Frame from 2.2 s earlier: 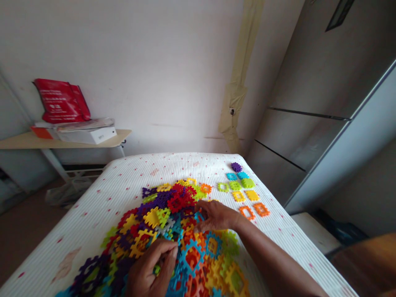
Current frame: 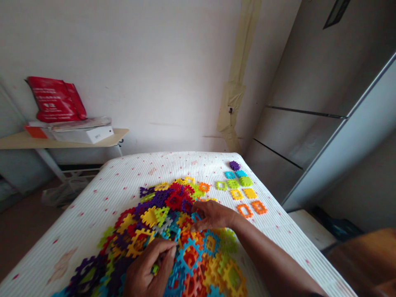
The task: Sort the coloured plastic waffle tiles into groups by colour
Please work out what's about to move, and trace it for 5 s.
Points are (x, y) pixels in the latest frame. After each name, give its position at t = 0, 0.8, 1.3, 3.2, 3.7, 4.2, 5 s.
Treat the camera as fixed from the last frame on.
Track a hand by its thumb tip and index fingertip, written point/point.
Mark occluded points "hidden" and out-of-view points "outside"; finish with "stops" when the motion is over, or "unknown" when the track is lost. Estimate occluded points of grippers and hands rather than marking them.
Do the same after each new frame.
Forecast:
blue open-centre waffle tile: (197, 219) (195, 219) (194, 219) (220, 169) (217, 174) stops
left hand: (174, 250)/(176, 252) (179, 255)/(182, 257) stops
right hand: (191, 235)/(192, 216) (190, 233)/(192, 216) (191, 233)/(193, 216) (222, 176)/(217, 166) (219, 178)/(214, 171) unknown

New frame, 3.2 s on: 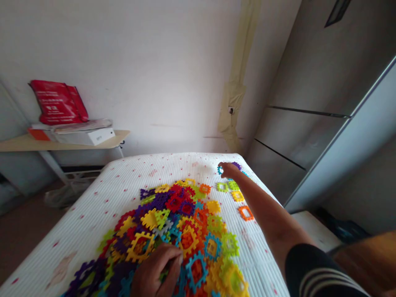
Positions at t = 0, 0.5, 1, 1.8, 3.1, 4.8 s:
blue open-centre waffle tile: (212, 247) (212, 247) (212, 247) (208, 246) (217, 215) (220, 175)

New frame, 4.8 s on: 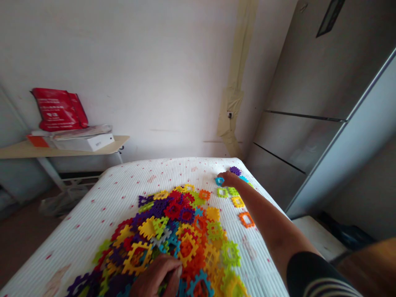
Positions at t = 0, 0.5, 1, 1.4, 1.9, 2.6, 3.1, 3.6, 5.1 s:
blue open-centre waffle tile: (200, 287) (200, 287) (200, 287) (200, 287) (200, 292) (203, 288) (205, 271) (192, 282) (189, 271)
right hand: (224, 185)/(217, 179) (223, 186)/(217, 179) (219, 195)/(213, 187) (205, 284)/(196, 258) (202, 281)/(198, 270) (205, 275)/(206, 273) (211, 263)/(209, 261) (195, 278)/(203, 272) (197, 279)/(204, 268)

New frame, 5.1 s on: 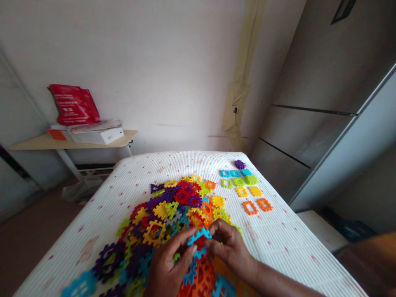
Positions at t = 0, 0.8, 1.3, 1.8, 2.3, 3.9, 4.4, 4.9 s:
blue open-centre waffle tile: (199, 243) (204, 241) (202, 241) (200, 242) (201, 250) (224, 172) stops
left hand: (193, 246)/(197, 231) (194, 247)/(192, 255) (195, 246)/(190, 258) (192, 242)/(188, 233) (194, 247)/(194, 235) unknown
right hand: (207, 249)/(212, 242) (211, 242)/(209, 236) (206, 255)/(203, 228) (204, 264)/(201, 228) (203, 262)/(194, 234) (227, 177)/(223, 170) unknown

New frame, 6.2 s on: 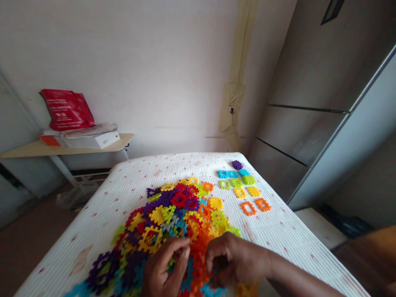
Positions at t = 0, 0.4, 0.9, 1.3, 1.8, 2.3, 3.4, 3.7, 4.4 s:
blue slotted waffle tile: (213, 290) (199, 252) (195, 246) (193, 248) (193, 252) (193, 255) (185, 240) stops
left hand: (188, 253)/(191, 248) (186, 249)/(190, 244) (186, 246)/(187, 240) (184, 247)/(187, 238) (186, 247)/(189, 241) (185, 247)/(189, 243) (182, 246)/(181, 242) stops
right hand: (214, 293)/(209, 283) (192, 249)/(193, 239) (192, 244)/(193, 234) (191, 247)/(192, 241) (191, 248)/(191, 245) (189, 251)/(189, 250) (189, 249)/(180, 231) (187, 250)/(180, 229) (188, 253)/(179, 228)

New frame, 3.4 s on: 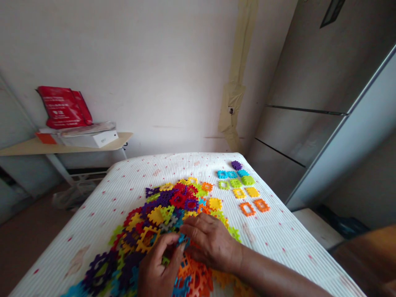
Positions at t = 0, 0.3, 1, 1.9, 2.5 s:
left hand: (182, 246)/(181, 242) (182, 245)/(181, 243) (184, 248)/(183, 241) (184, 246)/(186, 241) (184, 246)/(188, 245)
right hand: (188, 250)/(179, 231) (186, 251)/(179, 229) (187, 253)/(179, 228) (189, 259)/(179, 231) (188, 260)/(178, 235)

